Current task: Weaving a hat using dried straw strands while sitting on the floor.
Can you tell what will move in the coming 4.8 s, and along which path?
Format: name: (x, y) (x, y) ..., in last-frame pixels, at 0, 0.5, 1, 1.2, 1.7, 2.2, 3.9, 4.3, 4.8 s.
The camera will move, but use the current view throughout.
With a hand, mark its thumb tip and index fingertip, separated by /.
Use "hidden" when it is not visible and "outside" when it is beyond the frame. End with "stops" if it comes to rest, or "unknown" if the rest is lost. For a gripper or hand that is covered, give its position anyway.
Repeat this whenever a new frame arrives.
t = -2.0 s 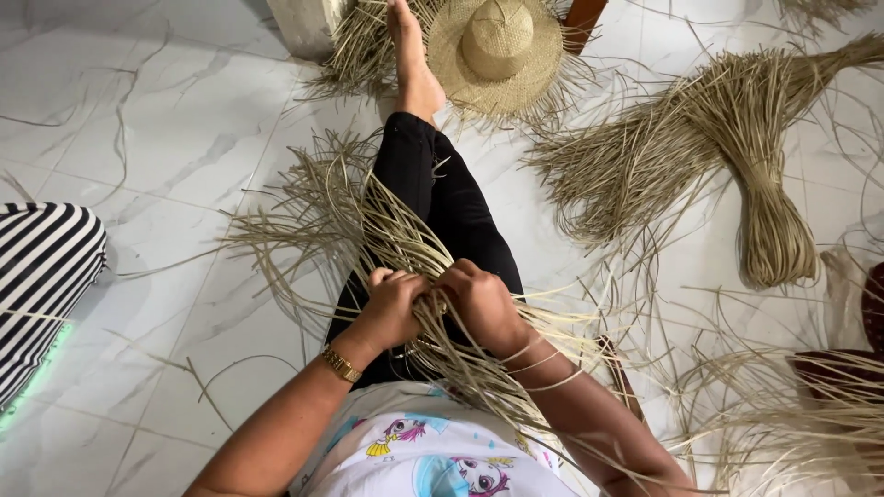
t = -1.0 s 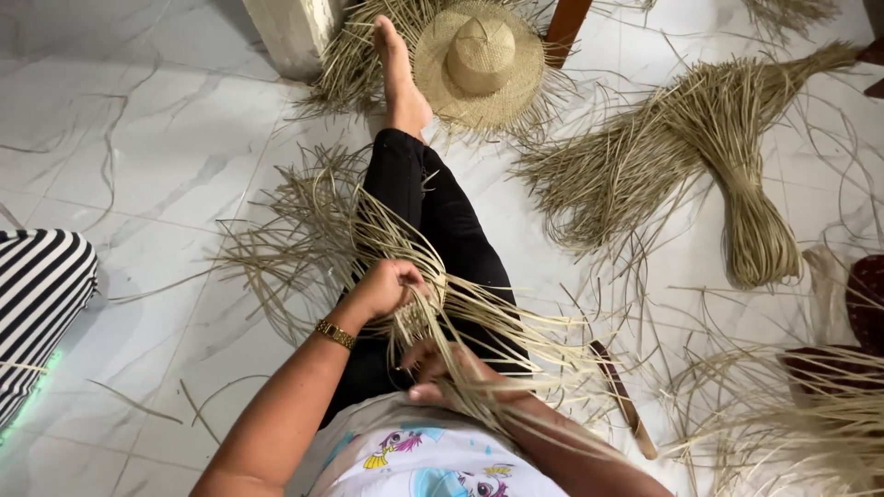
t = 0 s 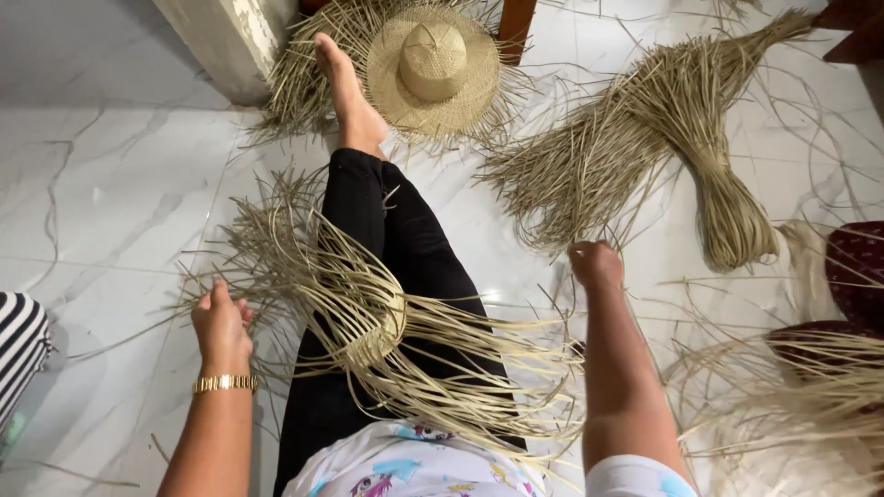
single dried straw strand: hidden (562, 222) (364, 218) (393, 249) (331, 244) (344, 271) (88, 398) hidden hidden
left hand: (217, 280)/(218, 292) (196, 294)/(188, 299) (392, 264)/(375, 268) (381, 268)/(361, 295) (135, 295)/(109, 340) (326, 285)/(344, 269) (311, 42)/(308, 31) (290, 64)/(287, 62) (328, 279)/(330, 250)
right hand: (570, 251)/(571, 247) (544, 232)/(548, 232) (394, 261)/(397, 259) (421, 232)/(419, 225) (576, 179)/(572, 182) (354, 268)/(352, 301) (539, 238)/(534, 237) (514, 238)/(509, 242) (390, 238)/(380, 240)

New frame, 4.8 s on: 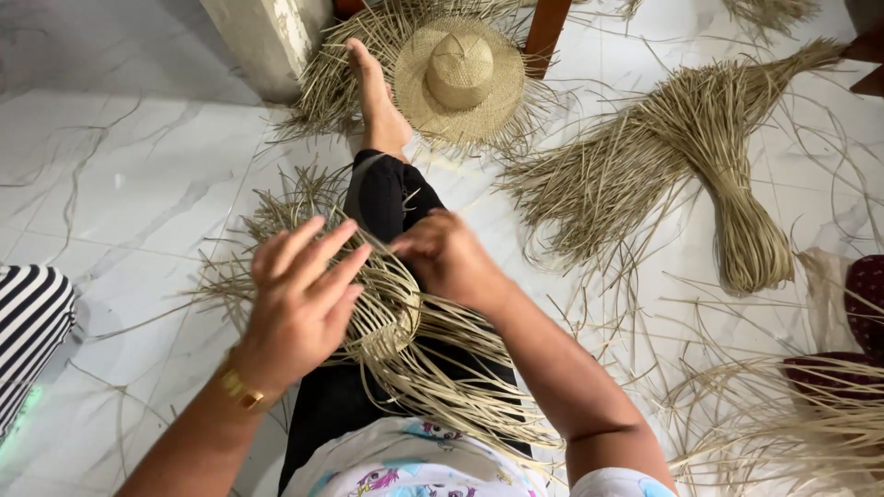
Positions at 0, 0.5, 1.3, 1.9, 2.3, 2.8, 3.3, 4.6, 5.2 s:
single dried straw strand: (370, 237) (381, 239) (353, 217) (378, 220) (336, 264) (345, 232) (314, 315) (462, 265) (373, 326)
left hand: (355, 283)/(358, 255) (285, 294)/(259, 314) (343, 257)/(354, 248) (171, 263)/(169, 246) (344, 264)/(359, 258) (363, 251)/(381, 247) (167, 251)/(138, 253) (378, 366)/(393, 361) (367, 334)/(367, 332)
right hand: (414, 246)/(404, 248) (537, 183)/(539, 177) (371, 254)/(373, 277) (683, 185)/(670, 191) (387, 290)/(377, 283) (366, 290)/(357, 287) (437, 366)/(422, 364) (383, 314)/(370, 320) (380, 320)/(381, 317)

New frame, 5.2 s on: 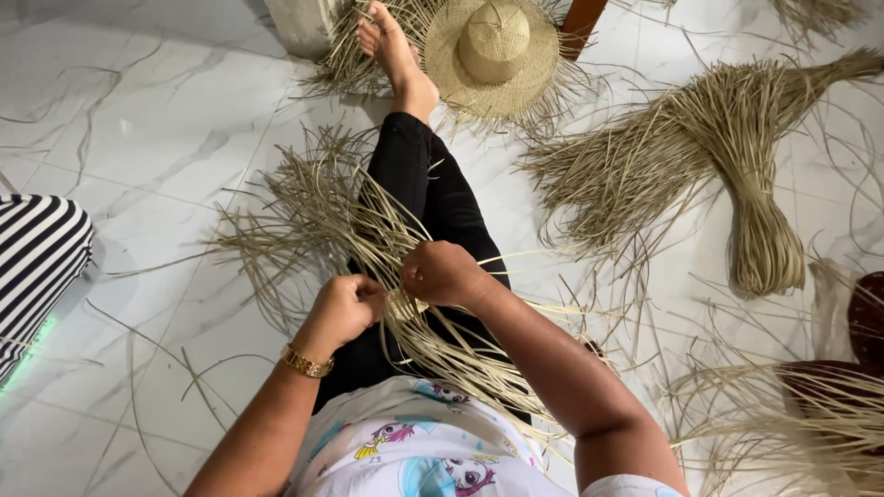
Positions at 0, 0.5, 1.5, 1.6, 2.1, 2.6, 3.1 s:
single dried straw strand: (392, 290) (385, 288) (345, 306) (341, 317) (306, 437) (320, 425) hidden
right hand: (400, 285)/(401, 282) (386, 278)/(384, 279) (425, 273)/(426, 272) (432, 273)/(432, 275) (422, 287)/(433, 273) (396, 293)/(395, 282) (402, 278)/(398, 279)

